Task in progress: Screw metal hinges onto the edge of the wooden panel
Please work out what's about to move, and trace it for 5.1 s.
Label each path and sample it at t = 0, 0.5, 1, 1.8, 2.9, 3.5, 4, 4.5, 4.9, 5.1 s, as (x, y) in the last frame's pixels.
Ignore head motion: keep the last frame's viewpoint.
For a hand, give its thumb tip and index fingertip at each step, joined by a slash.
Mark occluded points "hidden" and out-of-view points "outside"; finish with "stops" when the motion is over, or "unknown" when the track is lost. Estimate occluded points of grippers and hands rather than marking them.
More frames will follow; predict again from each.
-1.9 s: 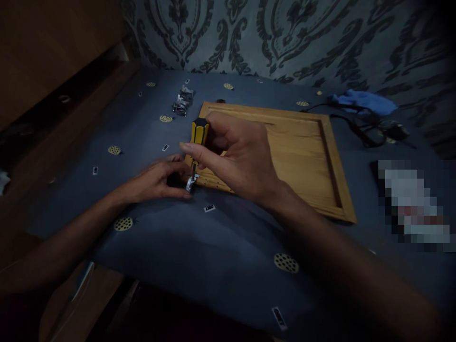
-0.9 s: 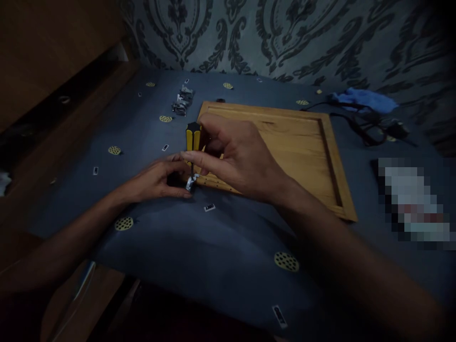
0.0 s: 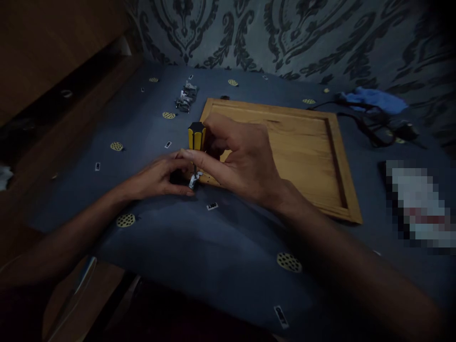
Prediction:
yellow and black screwdriver: (197, 147) (196, 144) (196, 147) (200, 141) (197, 151) (198, 146) (207, 135) (205, 135) (206, 137) (204, 139)
right hand: (177, 149)/(204, 153) (177, 145)/(202, 152) (176, 142)/(207, 158) (183, 137)/(214, 151) (172, 156)/(193, 164) (172, 142)/(202, 154) (179, 131)/(206, 145) (182, 131)/(204, 143) (182, 131)/(207, 145) (177, 135)/(205, 149)

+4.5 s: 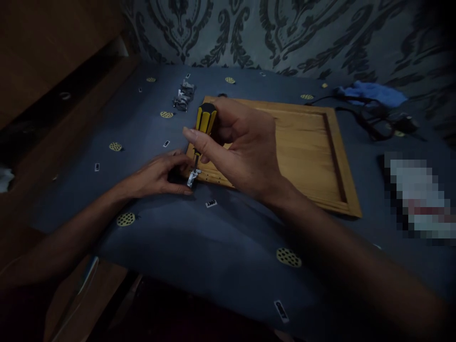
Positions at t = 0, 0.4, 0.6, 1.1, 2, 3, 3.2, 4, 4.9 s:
yellow and black screwdriver: (202, 132) (202, 134) (200, 136) (197, 141) (192, 145) (210, 131) (213, 128) (219, 136) (219, 136)
left hand: (197, 194)/(196, 171) (196, 192)/(193, 174) (196, 192)/(189, 176) (197, 192)/(189, 177) (196, 190)/(194, 170) (195, 192)/(192, 172) (191, 175)/(190, 162) (172, 111)/(167, 104) unknown
right hand: (178, 128)/(200, 140) (177, 128)/(203, 142) (173, 132)/(202, 146) (176, 139)/(201, 150) (178, 147)/(206, 155) unknown

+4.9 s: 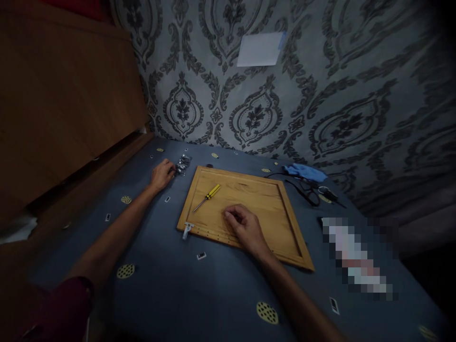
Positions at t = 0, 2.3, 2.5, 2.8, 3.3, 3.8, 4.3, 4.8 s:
small silver metal hinge: hidden (195, 219) (197, 223) (202, 233) (206, 232) (204, 237) (201, 236) (199, 236)
right hand: (226, 213)/(224, 215) (197, 231)/(194, 228) (193, 239)/(192, 235) (190, 244)/(192, 246) (197, 243)/(199, 247) (196, 243)/(199, 249) (195, 242)/(196, 249) (195, 244)/(193, 251)

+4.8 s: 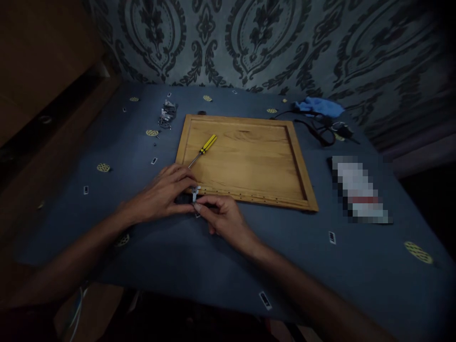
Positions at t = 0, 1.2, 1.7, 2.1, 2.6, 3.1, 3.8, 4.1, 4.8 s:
right hand: (191, 205)/(190, 212) (206, 206)/(194, 196) (209, 203)/(195, 197) (210, 202)/(195, 197) (210, 203)/(194, 197) (208, 203)/(194, 198) (208, 205)/(193, 203) (208, 203)/(194, 202) (213, 200)/(195, 201)

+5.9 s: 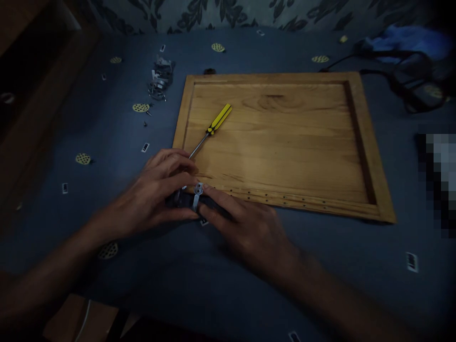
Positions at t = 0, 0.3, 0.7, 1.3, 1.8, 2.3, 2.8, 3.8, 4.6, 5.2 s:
left hand: (201, 215)/(202, 187) (200, 215)/(201, 187) (200, 214)/(199, 188) (197, 221)/(196, 176) (201, 218)/(200, 183) (200, 214)/(205, 184) (200, 214)/(204, 184) (201, 218)/(201, 189) (200, 214)/(198, 189) (200, 219)/(198, 181)
right hand: (215, 209)/(197, 204) (218, 207)/(196, 203) (216, 207)/(196, 204) (220, 208)/(196, 205) (215, 207)/(195, 204) (217, 206)/(197, 204) (217, 206)/(197, 204) (223, 205)/(203, 195) (225, 207)/(200, 202) (226, 205)/(199, 202)

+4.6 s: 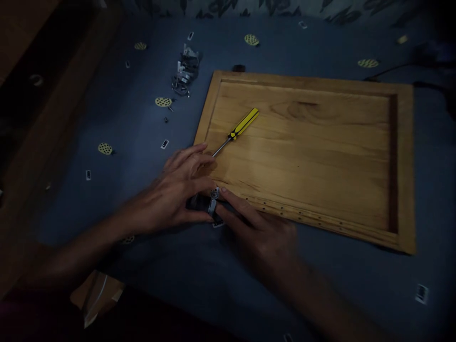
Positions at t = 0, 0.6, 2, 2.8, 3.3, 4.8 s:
left hand: (214, 216)/(215, 193) (215, 223)/(217, 186) (212, 214)/(217, 190) (212, 214)/(215, 191) (212, 214)/(217, 191) (210, 220)/(212, 181)
right hand: (240, 214)/(214, 205) (240, 212)/(213, 204) (242, 214)/(218, 198) (243, 213)/(222, 198) (240, 211)/(222, 211) (242, 213)/(213, 202)

